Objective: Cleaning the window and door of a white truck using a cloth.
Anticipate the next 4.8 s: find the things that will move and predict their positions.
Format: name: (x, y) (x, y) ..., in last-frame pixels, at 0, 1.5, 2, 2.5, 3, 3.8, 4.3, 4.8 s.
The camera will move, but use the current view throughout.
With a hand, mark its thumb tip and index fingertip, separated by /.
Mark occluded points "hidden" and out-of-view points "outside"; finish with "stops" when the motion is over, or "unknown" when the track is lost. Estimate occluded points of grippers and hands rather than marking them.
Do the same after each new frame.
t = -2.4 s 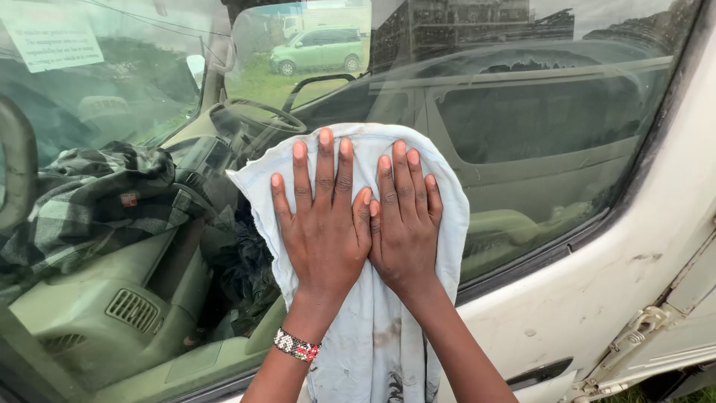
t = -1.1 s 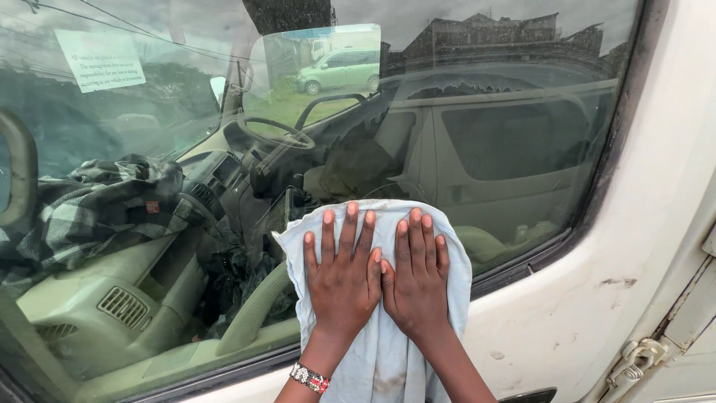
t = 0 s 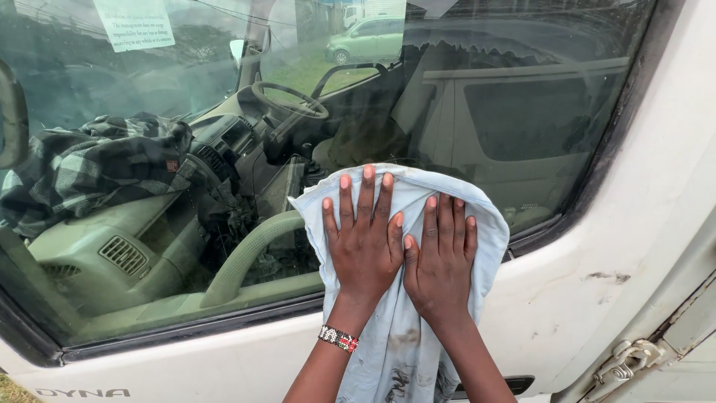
light blue cloth: (401, 274) (399, 221) (406, 258) (422, 216) (438, 259) (491, 264) (528, 224) (532, 212)
left hand: (398, 216)/(387, 177) (394, 146)/(390, 99) (405, 198)/(395, 157) (423, 140)/(409, 93) (434, 206)/(424, 167) (496, 214)/(491, 174) (552, 159)/(560, 107) (569, 132)/(580, 77)
right hand: (410, 239)/(435, 200) (408, 182)/(444, 136) (418, 232)/(454, 192) (436, 186)/(472, 142) (448, 230)/(487, 191) (503, 231)/(552, 193) (547, 184)/(591, 141) (553, 162)/(592, 118)

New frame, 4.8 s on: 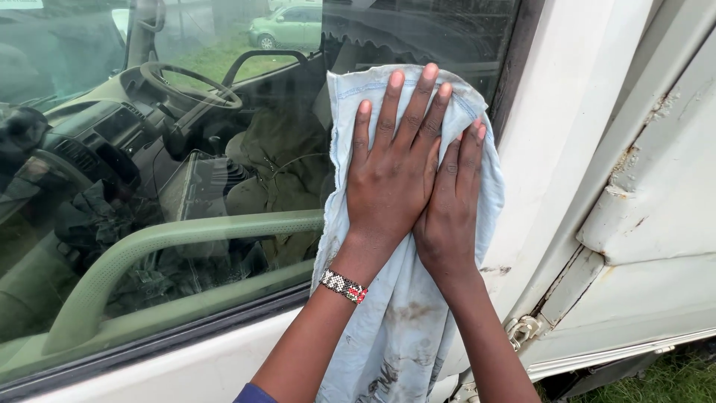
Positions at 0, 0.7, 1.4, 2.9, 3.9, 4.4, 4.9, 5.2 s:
light blue cloth: (408, 224) (425, 230) (415, 275) (125, 268) outside outside outside outside
left hand: (440, 144)/(445, 88) (453, 154)/(466, 101) (439, 209)/(440, 162) (100, 186)/(62, 126) outside outside outside outside
right hand: (428, 173)/(461, 131) (438, 186)/(457, 144) (426, 236)/(446, 200) (138, 221)/(151, 161) outside outside outside outside

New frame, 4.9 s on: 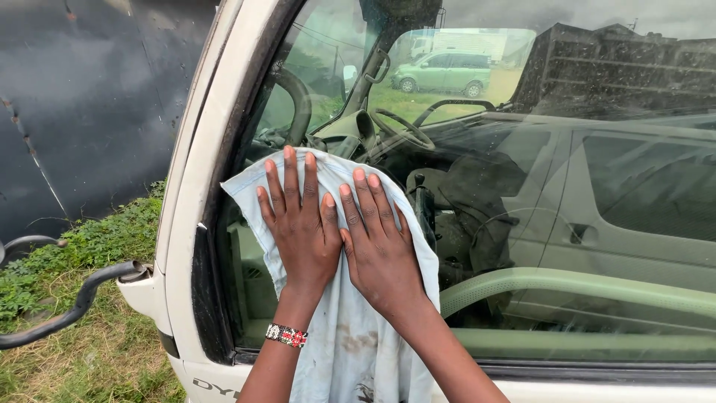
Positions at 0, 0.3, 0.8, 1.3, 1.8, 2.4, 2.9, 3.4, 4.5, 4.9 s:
light blue cloth: (349, 266) (429, 267) (568, 285) (600, 304) (476, 291) (373, 295) (494, 287) (647, 320) (295, 300) (296, 319)
left hand: (330, 195)/(309, 154) (423, 187)/(415, 142) (584, 211)/(593, 156) (645, 242)/(666, 187) (488, 212)/(491, 159) (366, 210)/(346, 161) (515, 205)/(508, 144) (689, 260)/(711, 202) (284, 241)/(263, 204) (276, 254)/(244, 223)
right hand: (346, 234)/(345, 186) (433, 227)/(441, 181) (580, 254)/(597, 207) (619, 277)/(655, 236) (484, 250)/(507, 206) (384, 248)/(386, 201) (521, 248)/(538, 200) (682, 297)/outside (301, 265)/(306, 225) (312, 291)/(300, 257)

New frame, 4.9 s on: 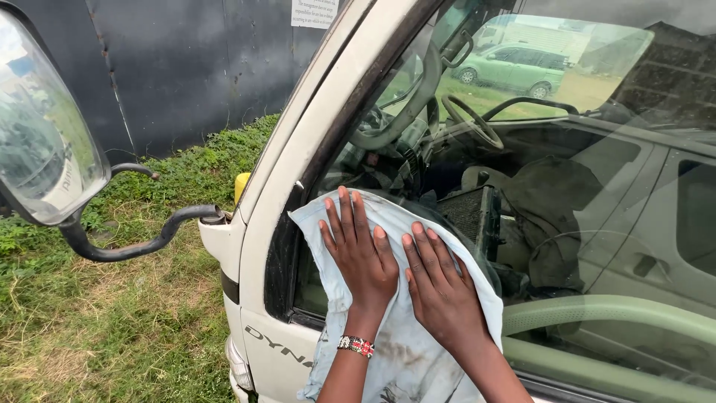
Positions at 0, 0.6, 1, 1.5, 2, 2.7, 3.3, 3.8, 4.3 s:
light blue cloth: (397, 297) (628, 327) outside outside (595, 324) (519, 324) outside outside outside
left hand: (384, 229)/(358, 192) (640, 250)/(634, 197) outside outside (625, 261)/(641, 210) (509, 242)/(488, 194) outside outside outside
right hand: (410, 272)/(408, 236) (636, 305)/(676, 261) outside outside (606, 316)/(653, 281) (520, 290)/(542, 246) outside outside outside

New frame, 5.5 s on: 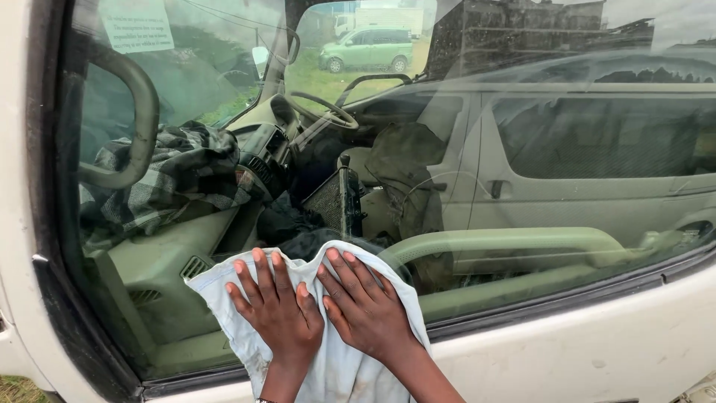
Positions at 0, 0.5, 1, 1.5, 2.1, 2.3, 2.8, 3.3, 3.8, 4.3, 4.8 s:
light blue cloth: (324, 325) (437, 312) (608, 311) (659, 324) (665, 341) (662, 345) (702, 343) outside outside outside outside
left hand: (301, 285)/(273, 254) (425, 274)/(400, 238) (620, 274)/(618, 231) (668, 302)/(675, 258) (693, 330)/(701, 289) (690, 334)/(699, 294) outside/(714, 303) outside outside outside outside
right hand: (327, 298)/(320, 266) (445, 279)/(443, 246) (630, 279)/(664, 246) (666, 306)/(701, 275) (674, 325)/(713, 298) (675, 330)/(706, 300) (693, 335)/(708, 304) outside outside outside outside

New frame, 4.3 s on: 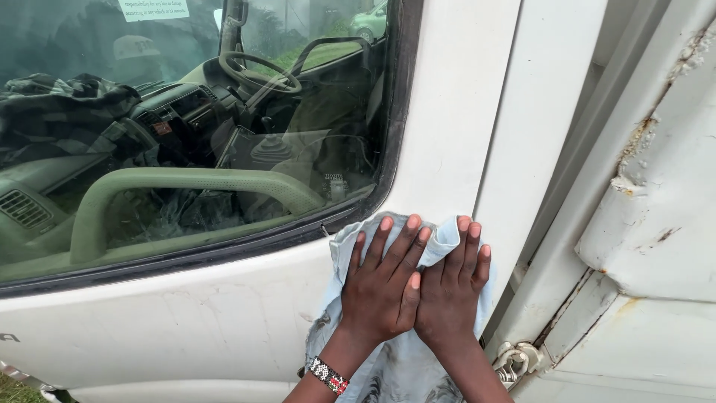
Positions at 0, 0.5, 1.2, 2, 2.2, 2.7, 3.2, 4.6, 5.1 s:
light blue cloth: (401, 308) (400, 310) (391, 291) (415, 319) (428, 300) (417, 374) (394, 343) (171, 317) (256, 311)
left hand: (413, 274)/(422, 230) (417, 291)/(419, 247) (412, 254)/(426, 206) (433, 289)/(436, 244) (468, 237)/(475, 184) (437, 324)/(439, 291) (408, 293)/(413, 261) (166, 287)/(152, 264) (261, 287)/(242, 256)
right hand: (418, 270)/(445, 230) (408, 283)/(435, 244) (412, 246)/(450, 201) (432, 283)/(452, 243) (468, 229)/(493, 181) (442, 332)/(455, 309) (406, 346)/(419, 319) (188, 313)/(174, 286) (285, 305)/(285, 281)

